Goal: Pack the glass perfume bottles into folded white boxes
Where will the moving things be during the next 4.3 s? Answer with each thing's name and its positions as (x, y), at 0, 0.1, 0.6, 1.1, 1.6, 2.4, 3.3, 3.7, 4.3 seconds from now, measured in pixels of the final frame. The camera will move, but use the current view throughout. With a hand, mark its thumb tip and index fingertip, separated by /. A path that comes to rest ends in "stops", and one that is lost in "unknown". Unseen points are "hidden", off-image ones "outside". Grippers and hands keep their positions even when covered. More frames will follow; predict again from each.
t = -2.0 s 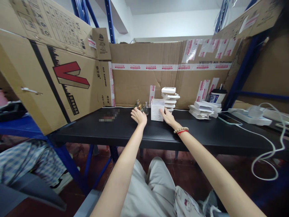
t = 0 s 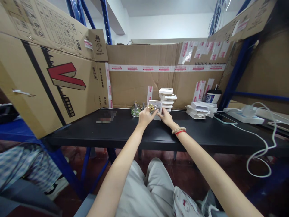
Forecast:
glass perfume bottle with gold cap: (153, 108) (152, 107) (147, 104) (152, 105) stops
left hand: (157, 110)/(151, 107) (155, 109)/(150, 105) (150, 106)/(146, 101) (152, 106)/(149, 100) (152, 107)/(150, 99) (153, 107)/(149, 99) (153, 107)/(149, 101) (154, 107)/(151, 103) (149, 105)/(149, 106)
right hand: (158, 113)/(158, 109) (157, 113)/(157, 108) (154, 114)/(154, 108) stops

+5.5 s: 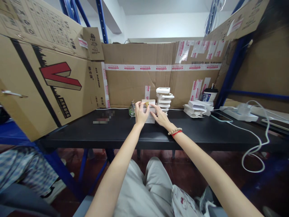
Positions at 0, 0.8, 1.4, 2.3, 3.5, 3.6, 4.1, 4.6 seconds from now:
left hand: (148, 106)/(147, 104) (147, 107)/(147, 102) (146, 107)/(148, 107) (147, 108)/(149, 107) (150, 110)/(151, 109) (149, 110)/(151, 109) (148, 111)/(150, 110) (148, 111)/(149, 110)
right hand: (151, 112)/(150, 105) (152, 111)/(153, 104) (153, 111)/(153, 103) (152, 111)/(155, 103) (152, 110)/(154, 101) (153, 109)/(152, 104) (154, 107)/(151, 106) (154, 107)/(151, 107)

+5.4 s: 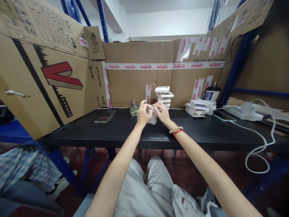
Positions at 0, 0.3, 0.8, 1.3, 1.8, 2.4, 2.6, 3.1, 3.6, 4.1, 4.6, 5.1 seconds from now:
white perfume box with yellow picture: (152, 115) (152, 115) (152, 115) (153, 113) (153, 113) (153, 113) (152, 113) (149, 109) (147, 109) (148, 108) (151, 107) (151, 106)
left hand: (149, 110)/(150, 109) (149, 110)/(150, 109) (148, 109)/(149, 107) (155, 106)/(153, 106) (157, 110)/(153, 106) (156, 111)/(153, 106) (156, 111)/(152, 106) (153, 112)/(145, 105) (151, 114)/(142, 110) (148, 114)/(143, 110) (150, 115)/(149, 113) (150, 115)/(153, 113)
right hand: (154, 106)/(151, 107) (153, 108)/(151, 107) (150, 112)/(152, 107) (150, 120)/(152, 110) (150, 124)/(152, 120) (148, 124)/(152, 121) (148, 124)/(152, 121) (148, 121)/(155, 124) (150, 121)/(155, 124) stops

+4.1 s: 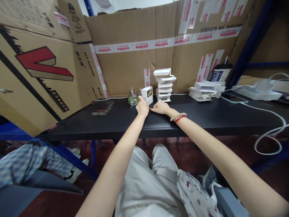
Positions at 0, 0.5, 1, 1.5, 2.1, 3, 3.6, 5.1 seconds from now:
white perfume box with yellow picture: (147, 96) (150, 94) (151, 94) (151, 93) (153, 93) (152, 93) (150, 89) (150, 89)
left hand: (148, 102)/(143, 98) (150, 103)/(149, 101) (150, 103)/(153, 101) (150, 104)/(152, 100) (153, 106)/(157, 103) (153, 104)/(154, 100) (154, 105)/(155, 100) (152, 104)/(151, 106)
right hand: (150, 109)/(156, 113) (151, 109)/(156, 113) (151, 109)/(156, 113) (151, 109)/(156, 113) (153, 109)/(155, 113) (152, 108)/(155, 112) (153, 109)/(154, 111) (158, 92)/(157, 82)

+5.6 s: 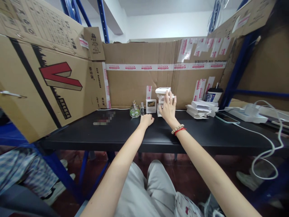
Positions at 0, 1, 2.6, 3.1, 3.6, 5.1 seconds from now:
white perfume box with green picture: (163, 90) (151, 113) (152, 116) (152, 120) (153, 122) (153, 123)
left hand: (152, 118)/(152, 120) (151, 109)/(148, 109) (149, 105)/(151, 107) (150, 107)/(146, 106) (152, 107)/(152, 111) (149, 107)/(150, 113)
right hand: (162, 105)/(164, 94) (151, 119)/(150, 120) (155, 112)/(153, 108) (158, 110)/(159, 107) unknown

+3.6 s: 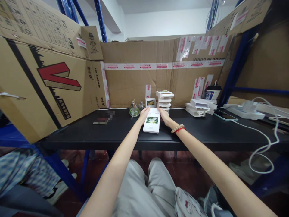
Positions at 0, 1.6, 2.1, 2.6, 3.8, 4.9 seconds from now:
white perfume box with green picture: (152, 121) (152, 122) (158, 112) (155, 106) (148, 109) (150, 109)
left hand: (152, 106)/(151, 110) (148, 106)/(149, 112) (145, 111)/(148, 106) (152, 108)/(149, 108) (142, 103)/(142, 102) (153, 109)/(145, 104)

